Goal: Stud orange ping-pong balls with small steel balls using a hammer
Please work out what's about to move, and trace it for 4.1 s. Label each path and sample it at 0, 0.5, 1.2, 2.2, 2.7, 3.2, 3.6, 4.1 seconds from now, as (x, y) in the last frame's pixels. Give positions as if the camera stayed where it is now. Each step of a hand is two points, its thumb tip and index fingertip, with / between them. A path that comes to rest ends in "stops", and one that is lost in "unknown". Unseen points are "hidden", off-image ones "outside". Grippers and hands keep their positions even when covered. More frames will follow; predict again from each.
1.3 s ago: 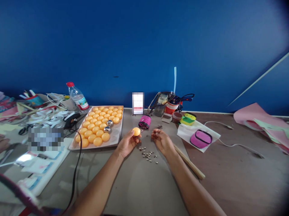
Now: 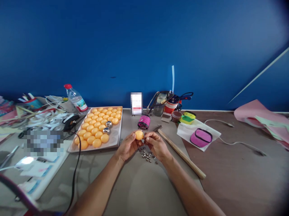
left hand: (135, 135)/(141, 133) (136, 135)/(141, 135) (135, 134)/(141, 137) (140, 141)/(142, 131) (145, 142)/(141, 134) stops

